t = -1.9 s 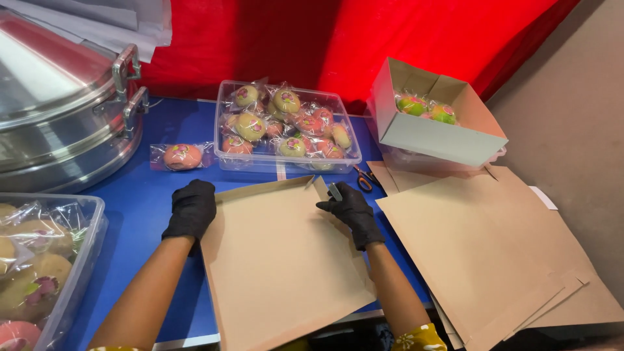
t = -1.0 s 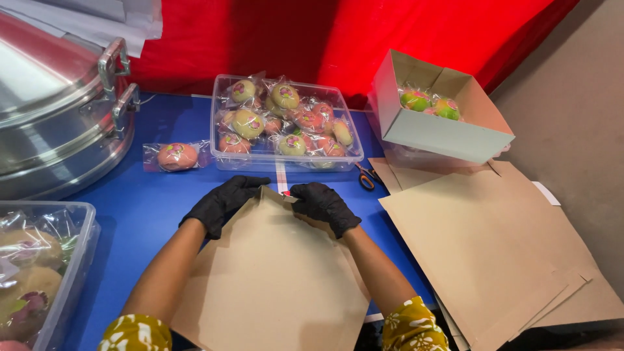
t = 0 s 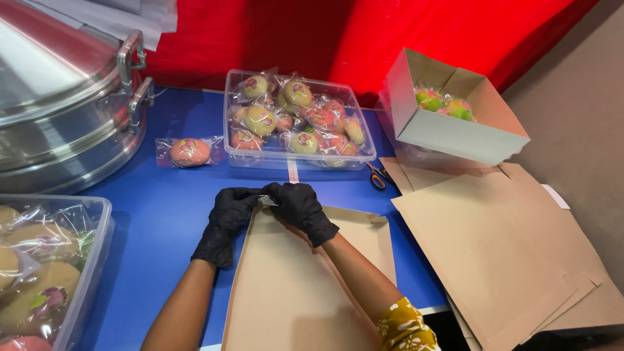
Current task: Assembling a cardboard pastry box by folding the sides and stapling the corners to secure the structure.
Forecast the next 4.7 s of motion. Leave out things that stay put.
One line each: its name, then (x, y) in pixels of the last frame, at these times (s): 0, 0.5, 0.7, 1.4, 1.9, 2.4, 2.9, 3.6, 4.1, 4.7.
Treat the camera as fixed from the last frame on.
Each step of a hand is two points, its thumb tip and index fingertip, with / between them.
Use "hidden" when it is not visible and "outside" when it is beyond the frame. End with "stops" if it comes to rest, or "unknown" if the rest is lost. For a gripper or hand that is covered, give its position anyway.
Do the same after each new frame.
shallow brown cardboard box tray: (304, 288) (303, 286) (304, 287) (312, 283) (311, 283) (312, 282) (311, 283) (310, 283) (308, 287) (293, 271)
small red and silver stapler: (267, 200) (305, 196) (291, 216) (289, 187) (283, 186) (278, 186) (277, 185) (275, 185) (284, 176) (340, 182)
left hand: (262, 195)/(262, 190) (262, 191)/(260, 189) (261, 192)/(259, 189) (260, 191)/(257, 189) (260, 193)/(258, 192) (261, 193)/(259, 192) (261, 198)/(258, 174) (272, 206)/(269, 187) (264, 215)/(261, 197) (241, 213)/(239, 208)
right hand: (269, 208)/(265, 192) (291, 192)/(286, 204) (271, 227)/(279, 225) (269, 201)/(278, 178) (263, 196)/(271, 184) (257, 196)/(264, 190) (256, 197)/(264, 197) (258, 197)/(267, 193) (270, 182)/(278, 174) (329, 192)/(332, 185)

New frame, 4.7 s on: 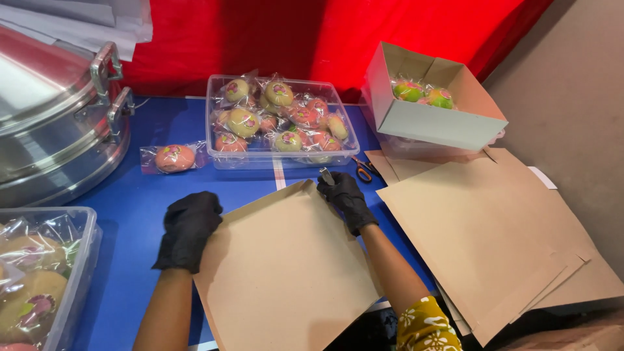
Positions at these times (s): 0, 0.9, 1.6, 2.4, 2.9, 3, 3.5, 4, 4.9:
shallow brown cardboard box tray: (285, 268) (277, 284) (278, 285) (259, 266) (260, 268) (261, 268) (264, 268) (261, 267) (253, 265)
small red and silver stapler: (327, 177) (308, 191) (297, 201) (330, 172) (314, 174) (313, 173) stops
left hand: (230, 215)/(228, 210) (297, 201)/(297, 194) (294, 210)/(289, 207) (293, 189)/(292, 188) (294, 187)/(291, 178) (293, 187)/(289, 177) (290, 186)/(289, 178) (301, 193)/(291, 164) (301, 195)/(292, 162)
right hand: (316, 188)/(319, 182) (304, 199)/(305, 191) (294, 210)/(297, 199) (335, 170)/(330, 168) (304, 184)/(305, 173) (301, 182)/(302, 171) (296, 183)/(298, 175) stops

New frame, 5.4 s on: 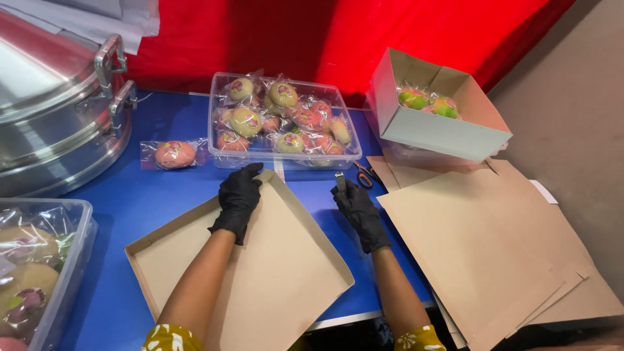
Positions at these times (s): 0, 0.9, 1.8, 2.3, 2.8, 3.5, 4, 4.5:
shallow brown cardboard box tray: (242, 263) (249, 283) (240, 288) (230, 288) (232, 288) stops
small red and silver stapler: (340, 182) (295, 189) (300, 192) (303, 192) (309, 189) (306, 188) (307, 194) (308, 194)
left hand: (256, 183)/(262, 165) (287, 197)/(282, 176) (289, 204)/(288, 202) (291, 210)/(293, 206) stops
right hand: (329, 192)/(331, 192) (287, 197)/(293, 190) (295, 201)/(293, 194) (289, 207)/(290, 190) (292, 203)/(292, 190) (293, 201)/(294, 187) (303, 208)/(297, 187) (299, 207)/(297, 195)

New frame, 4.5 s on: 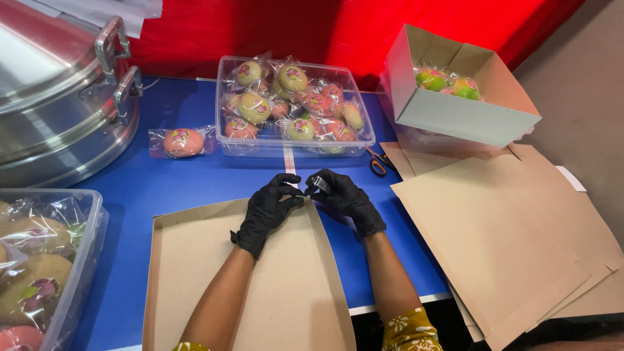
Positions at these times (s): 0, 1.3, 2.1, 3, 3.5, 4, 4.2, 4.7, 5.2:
small red and silver stapler: (320, 184) (318, 187) (317, 189) (349, 187) (349, 187) (349, 187) (345, 185) (336, 182) (327, 180)
right hand: (310, 198)/(308, 185) (309, 194)/(307, 181) (305, 195)/(311, 181) (309, 198)/(304, 191) (311, 199)/(310, 194) (305, 198)/(306, 194) (318, 180)/(325, 175) (338, 187)/(341, 184) (330, 177)/(320, 173)

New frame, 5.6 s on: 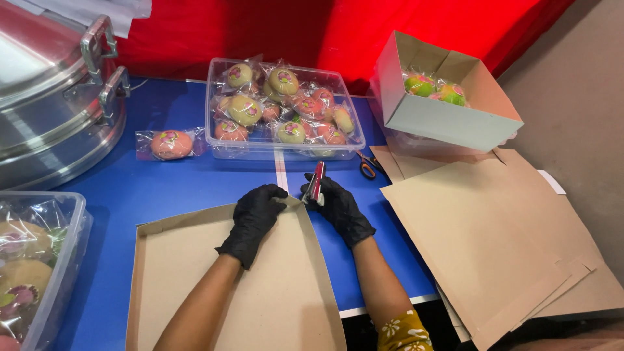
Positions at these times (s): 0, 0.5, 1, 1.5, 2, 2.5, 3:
shallow brown cardboard box tray: (234, 283) (233, 279) (234, 278) (206, 271) (221, 276) (220, 276) (225, 270)
small red and silver stapler: (315, 184) (307, 189) (306, 188) (318, 188) (303, 199) (327, 182) (305, 192)
left hand: (283, 203)/(284, 194) (279, 201)/(284, 183) (295, 204)/(292, 185) (270, 195)/(272, 177) (281, 197)/(282, 182) (282, 197)/(281, 183) (288, 197)/(289, 182)
right hand: (320, 180)/(308, 174) (294, 200)/(301, 192) (294, 201)/(300, 189) (305, 203)/(311, 193) (301, 209)/(302, 201) (306, 204)/(314, 193) (293, 200)/(300, 193)

